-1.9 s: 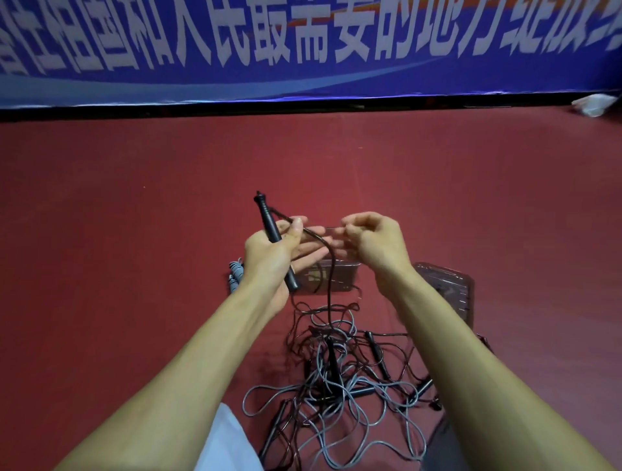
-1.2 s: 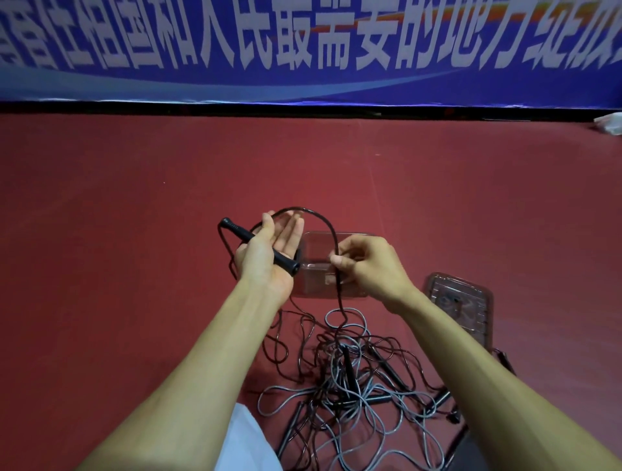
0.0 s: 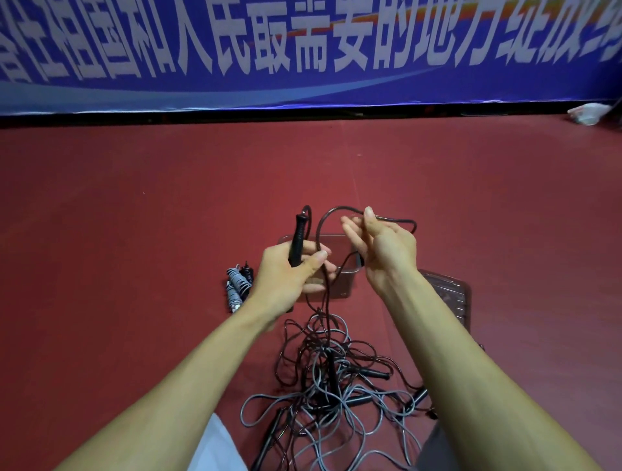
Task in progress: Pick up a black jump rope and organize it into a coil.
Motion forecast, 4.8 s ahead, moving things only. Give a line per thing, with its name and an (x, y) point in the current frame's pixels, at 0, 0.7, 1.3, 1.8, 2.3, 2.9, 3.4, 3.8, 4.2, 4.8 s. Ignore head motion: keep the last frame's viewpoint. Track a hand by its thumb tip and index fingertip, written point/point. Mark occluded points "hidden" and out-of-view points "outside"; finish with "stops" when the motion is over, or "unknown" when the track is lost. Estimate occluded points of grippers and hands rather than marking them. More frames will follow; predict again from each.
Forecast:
black jump rope: (295, 254) (222, 243) (295, 260) (311, 263) (250, 251) (257, 255) (300, 265) (293, 256) (234, 254) (283, 263)
left hand: (323, 254)/(327, 253) (236, 207)/(237, 210) (309, 268)/(329, 259) (332, 263)/(338, 265) (266, 219)/(268, 216) (279, 258)/(284, 238) (321, 268)/(335, 268) (316, 248)/(323, 253) (246, 228)/(251, 228) (297, 250)/(307, 255)
right hand: (362, 211)/(360, 214) (294, 266)/(285, 271) (327, 211)/(326, 211) (368, 204)/(363, 215) (305, 273)/(296, 279) (305, 240)/(304, 244) (376, 204)/(374, 208) (366, 216)/(362, 222) (300, 247)/(297, 266) (345, 228)/(335, 238)

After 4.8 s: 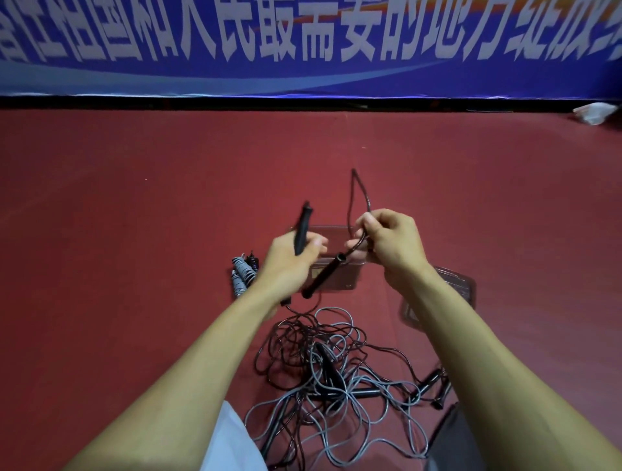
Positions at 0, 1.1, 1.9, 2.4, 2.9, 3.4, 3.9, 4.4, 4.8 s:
black jump rope: (302, 251) (325, 253) (333, 248) (328, 233) (267, 214) (269, 224) (330, 280) (354, 269) (300, 223)
left hand: (317, 238)/(327, 243) (333, 257)/(329, 254) (348, 252)/(332, 268) (339, 231)/(326, 255) (279, 200)/(289, 217) (281, 221)/(280, 231) (330, 258)/(312, 304) (351, 253)/(350, 284) (280, 224)/(298, 214)
right hand: (365, 217)/(356, 227) (352, 205)/(354, 215) (375, 191)/(383, 222) (372, 187)/(379, 222) (300, 255)/(313, 277) (326, 286)/(340, 293) (334, 273)/(362, 249) (366, 220)/(380, 218) (320, 233)/(325, 267)

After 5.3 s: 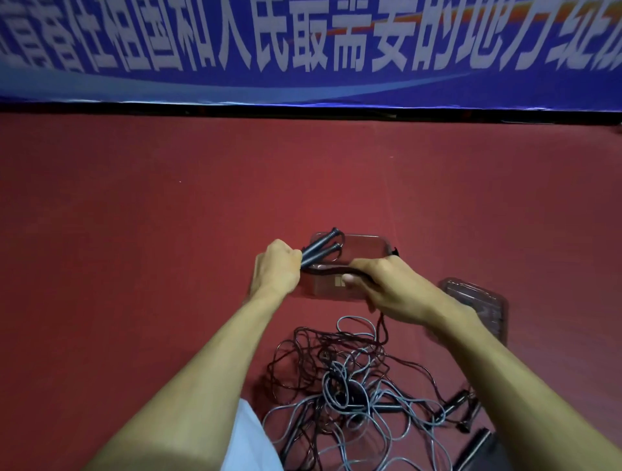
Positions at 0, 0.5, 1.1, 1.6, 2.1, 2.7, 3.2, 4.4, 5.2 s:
black jump rope: (306, 258) (359, 291) (369, 244) (323, 233) (337, 273) (374, 324) (361, 250) (368, 298) (335, 253)
left hand: (290, 253)/(295, 267) (387, 299)/(340, 307) (366, 264)/(371, 263) (326, 241)/(328, 216) (336, 285)/(336, 271) (397, 350)/(364, 320) (360, 243)/(357, 211) (392, 313)/(356, 310) (351, 258)/(348, 234)
right hand: (343, 272)/(339, 277) (373, 256)/(402, 245) (404, 216)/(402, 226) (372, 294)/(380, 292) (381, 275)/(361, 265) (393, 283)/(391, 258) (370, 280)/(380, 289) (380, 263)/(391, 253) (375, 292)/(381, 296)

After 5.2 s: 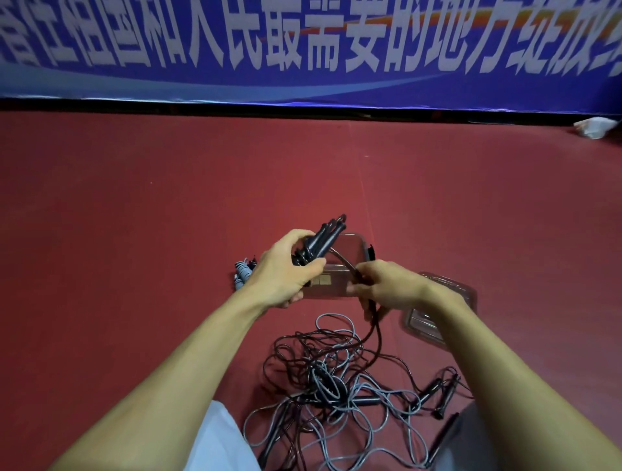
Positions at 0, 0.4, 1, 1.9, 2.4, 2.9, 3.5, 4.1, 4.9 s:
black jump rope: (308, 253) (305, 272) (329, 299) (299, 241) (312, 275) (335, 294) (322, 258) (305, 265) (343, 258)
left hand: (323, 257)/(320, 233) (311, 282)/(299, 269) (351, 314)/(339, 317) (313, 248)/(309, 244) (319, 296)/(306, 276) (368, 319)/(349, 293) (333, 253)/(336, 222) (311, 278)/(307, 265) (360, 253)/(354, 262)
right hand: (348, 289)/(354, 293) (349, 279)/(348, 286) (337, 283)/(355, 258) (345, 283)/(359, 299) (329, 271)/(325, 265) (336, 271)/(362, 252) (347, 234)/(337, 254) (337, 275)/(333, 275) (365, 215)/(356, 235)

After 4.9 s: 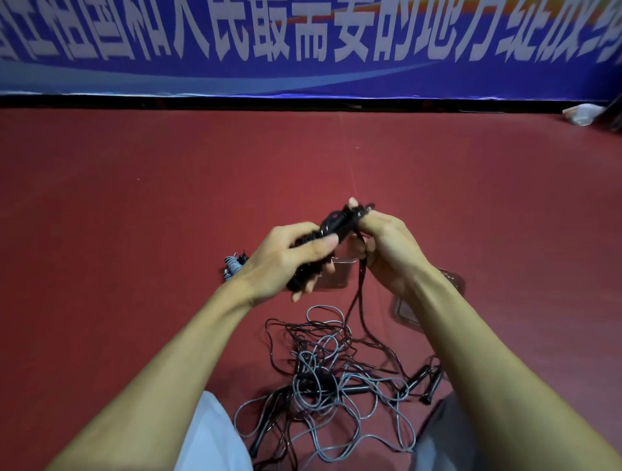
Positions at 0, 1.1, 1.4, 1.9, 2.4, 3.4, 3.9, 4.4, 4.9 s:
black jump rope: (321, 248) (302, 271) (319, 285) (315, 251) (284, 237) (318, 266) (289, 244) (287, 257) (312, 290)
left hand: (335, 242)/(332, 252) (315, 285)/(311, 266) (339, 307)/(337, 276) (340, 251)/(330, 252) (304, 237)/(296, 233) (349, 275)/(327, 281) (313, 232)/(309, 225) (301, 264)/(292, 246) (337, 307)/(319, 281)
right hand: (342, 204)/(335, 225) (327, 259)/(316, 260) (318, 258)/(327, 250) (336, 220)/(338, 237) (313, 266)/(326, 273) (335, 245)/(336, 247) (320, 251)/(347, 274) (320, 274)/(314, 275) (325, 280)/(338, 267)

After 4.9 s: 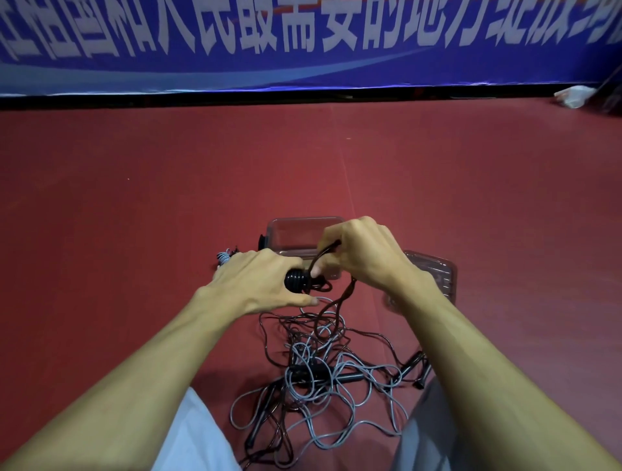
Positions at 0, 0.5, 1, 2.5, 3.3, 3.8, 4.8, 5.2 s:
black jump rope: (295, 281) (282, 256) (278, 256) (284, 255) (293, 257) (265, 243) (262, 256) (273, 270)
left hand: (321, 297)/(304, 272) (311, 254)/(291, 264) (306, 238)/(310, 223) (296, 263)/(294, 239) (317, 252)/(301, 267) (282, 205)/(287, 217) (279, 221)/(281, 225) (298, 234)/(303, 230)
right hand: (307, 270)/(321, 257) (322, 235)/(306, 240) (302, 262)/(307, 265) (302, 273)/(305, 266) (314, 219)/(315, 236) (296, 245)/(309, 265) (308, 210)/(302, 217) (332, 188)/(308, 196)

